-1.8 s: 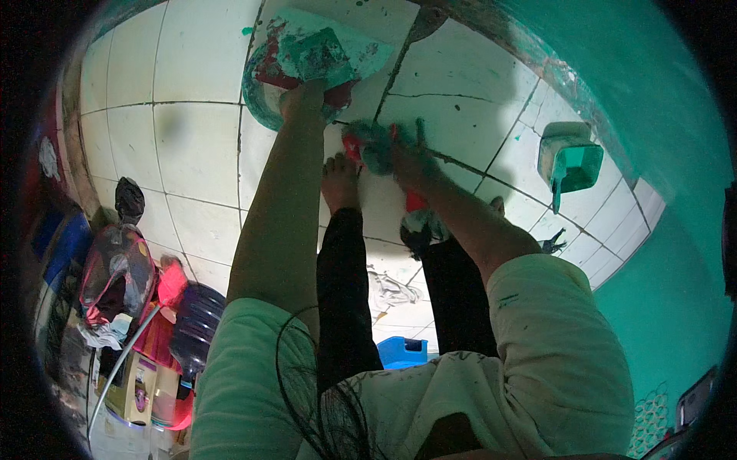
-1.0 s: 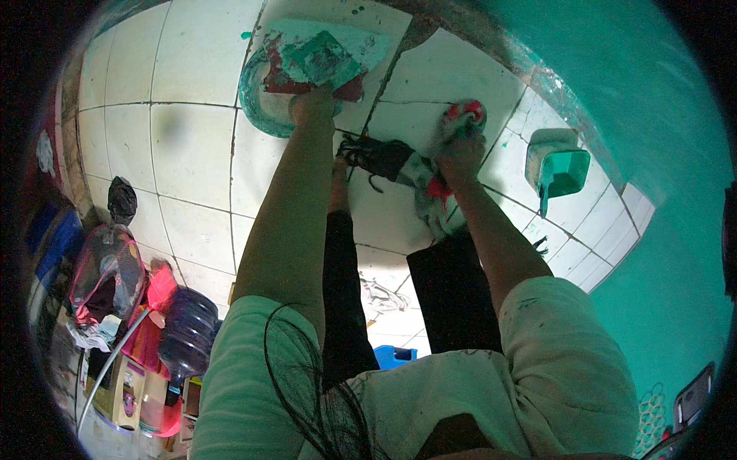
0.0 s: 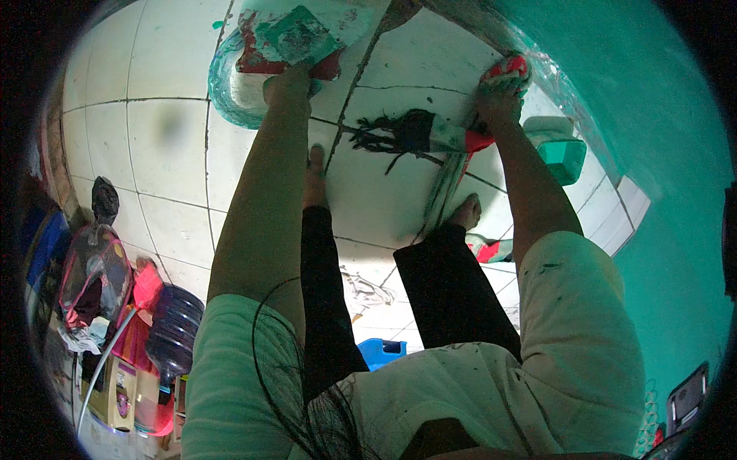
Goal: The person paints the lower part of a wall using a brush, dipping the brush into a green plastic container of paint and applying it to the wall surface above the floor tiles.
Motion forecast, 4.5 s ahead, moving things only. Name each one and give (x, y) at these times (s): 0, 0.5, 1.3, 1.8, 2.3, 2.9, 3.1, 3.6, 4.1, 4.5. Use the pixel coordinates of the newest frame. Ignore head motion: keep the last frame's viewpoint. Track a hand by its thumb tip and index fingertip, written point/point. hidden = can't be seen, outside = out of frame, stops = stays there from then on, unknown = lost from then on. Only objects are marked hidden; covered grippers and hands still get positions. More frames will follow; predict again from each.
green plastic paint container: (562, 161) (562, 161) (562, 161) (544, 153) (592, 376) hidden hidden hidden hidden hidden
paint-covered brush: (540, 180) (540, 180) (540, 180) (535, 198) (590, 397) hidden hidden hidden hidden hidden
red, white and black fringed rag: (470, 127) (422, 169) (392, 139) stops
left hand: (309, 66)/(297, 76) (311, 65)/(300, 66) (369, 139)/(340, 132) (430, 160)/(411, 147) (497, 332)/(488, 270) unknown
right hand: (484, 89)/(503, 75) (439, 166)/(447, 156) (551, 186)/(543, 184) (551, 181)/(546, 174) (597, 310)/(588, 281) unknown

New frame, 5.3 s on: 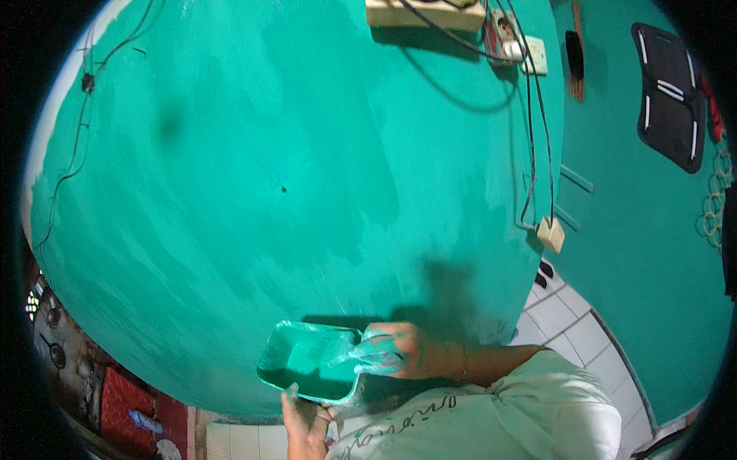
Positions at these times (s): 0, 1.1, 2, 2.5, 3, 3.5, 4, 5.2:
green plastic paint container: (309, 361) (301, 365) (322, 390) (341, 412) (324, 430) (315, 407) (319, 425) (364, 421)
paint-covered brush: (355, 353) (344, 352) (351, 376) (357, 403) (332, 430) (315, 412) (319, 431) (375, 426)
left hand: (291, 386)/(309, 373) (286, 392)/(302, 375) (309, 410)/(319, 398) (328, 430)/(335, 419) (310, 444)/(317, 435) (301, 427)/(304, 416) (307, 445)/(308, 433) (351, 432)/(355, 427)
right hand: (371, 375)/(366, 356) (366, 362)/(364, 346) (364, 388)/(361, 375) (359, 413)/(354, 404) (332, 440)/(326, 429) (332, 430)/(310, 419) (332, 442)/(314, 434) (385, 432)/(372, 432)

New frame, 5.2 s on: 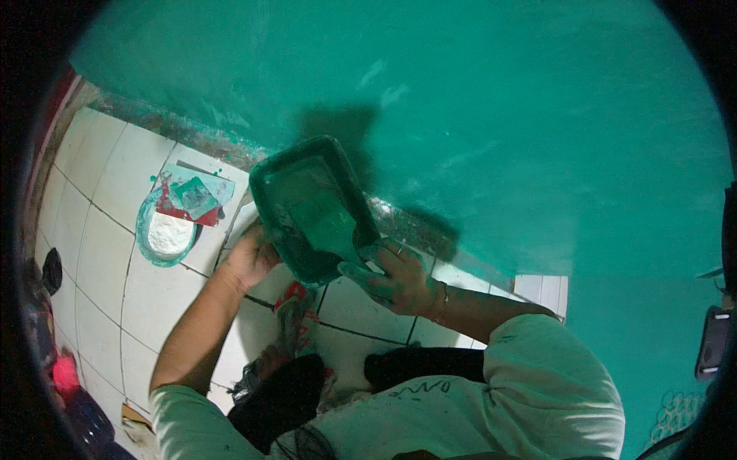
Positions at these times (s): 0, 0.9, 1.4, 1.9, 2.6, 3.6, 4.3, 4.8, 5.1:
green plastic paint container: (313, 209) (319, 210) (299, 228) stops
paint-covered brush: (351, 251) (411, 137) (415, 127) hidden (469, 50) hidden (308, 113) hidden (263, 141)
left hand: (271, 220)/(287, 211) (284, 215)/(300, 205) (261, 231)/(280, 228) (258, 236)/(276, 228) (261, 236)/(279, 224) (262, 229)/(281, 225) stops
right hand: (368, 285)/(345, 269) (435, 168)/(437, 147) (454, 159)/(449, 129) unknown

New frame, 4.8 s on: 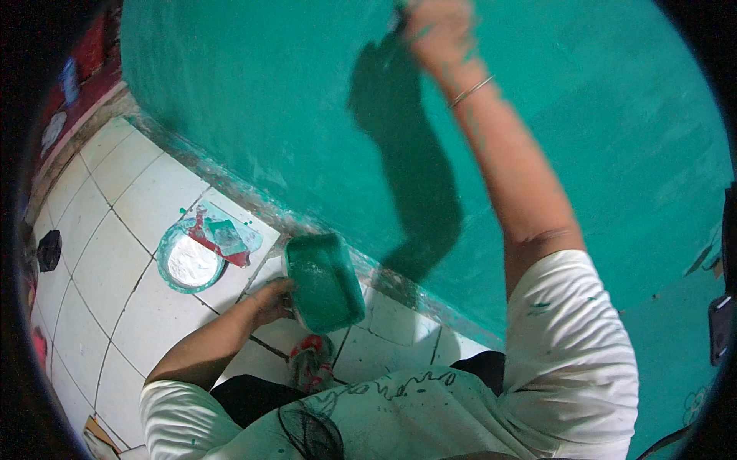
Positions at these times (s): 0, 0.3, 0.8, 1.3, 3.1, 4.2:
green plastic paint container: (324, 283) (322, 282) (331, 284) (318, 284) (352, 281) (364, 281)
paint-covered brush: (400, 21) (311, 195) (305, 198) (300, 201) (420, 210) (550, 120)
left hand: (294, 282)/(305, 285) (292, 281)/(305, 284) (301, 284)/(311, 286) (289, 286)/(301, 288) (326, 281)/(337, 285) (338, 279)/(347, 284)
right hand: (406, 10)/outside (316, 196)/(315, 190) outside (308, 193)/(308, 188) (441, 220)/(426, 200) (548, 137)/(545, 118)

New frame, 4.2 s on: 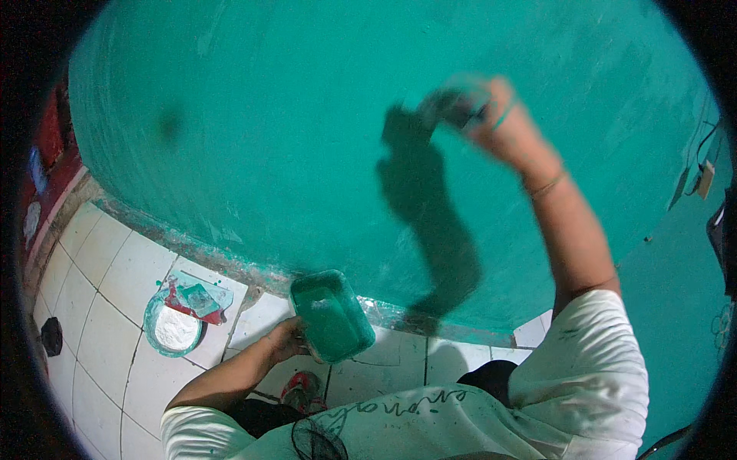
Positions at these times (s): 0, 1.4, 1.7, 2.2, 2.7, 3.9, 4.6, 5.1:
green plastic paint container: (330, 315) (338, 309) (342, 304) (337, 295) (345, 297) (340, 292) (323, 284) (300, 271)
paint-covered brush: (447, 107) (377, 282) (363, 292) (384, 291) (397, 309) (413, 294) (404, 283) (453, 189)
left hand: (304, 319)/(316, 321) (308, 309)/(320, 310) (319, 306)/(321, 302) (312, 296)/(324, 302) (317, 295)/(335, 301) (315, 298)/(323, 298) (299, 292)/(307, 292) (279, 283)/(288, 282)
right hand: (451, 125)/(440, 107) (408, 271)/(404, 259) (374, 304)/(372, 291) (418, 271)/(406, 274) (427, 318)/(424, 298) (433, 321)/(424, 309) (423, 295)/(414, 283) (445, 219)/(438, 204)

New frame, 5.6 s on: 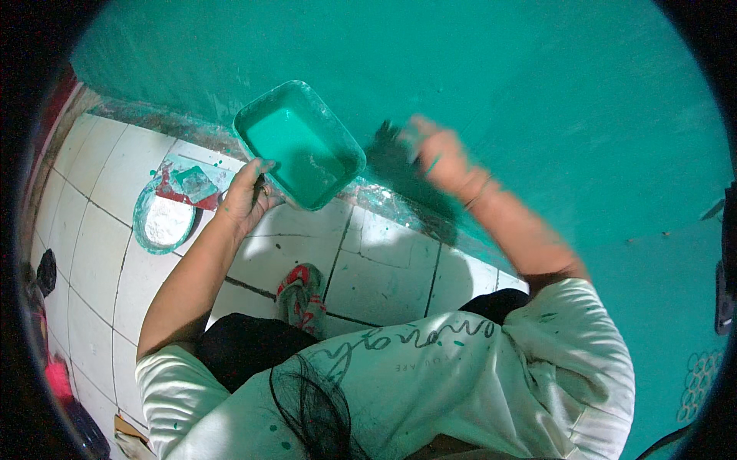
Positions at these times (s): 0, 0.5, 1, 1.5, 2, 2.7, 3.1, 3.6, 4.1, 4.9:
green plastic paint container: (298, 144) (294, 144) (250, 132) (235, 136) (227, 131) (199, 141) (195, 140) (242, 127) (297, 137) (399, 192)
paint-covered brush: (409, 138) (423, 107) (436, 97) (348, 170) (315, 171) (309, 153) (306, 159) (381, 192) (515, 114) (429, 199)
left hand: (267, 159)/(279, 157) (263, 157)/(276, 157) (217, 152)/(230, 151) (199, 153)/(213, 152) (194, 153)/(206, 148) (170, 159)/(183, 158) (167, 159)/(182, 157) (209, 145)/(220, 143) (260, 149)/(269, 151) (378, 188)/(384, 193)
right hand: (418, 158)/(407, 141) (419, 161)/(408, 141) (433, 137)/(419, 116) (358, 196)/(348, 186) (336, 192)/(328, 183) (322, 173)/(316, 162) (322, 181)/(314, 165) (403, 205)/(392, 191) (493, 165)/(485, 140) (440, 225)/(442, 208)

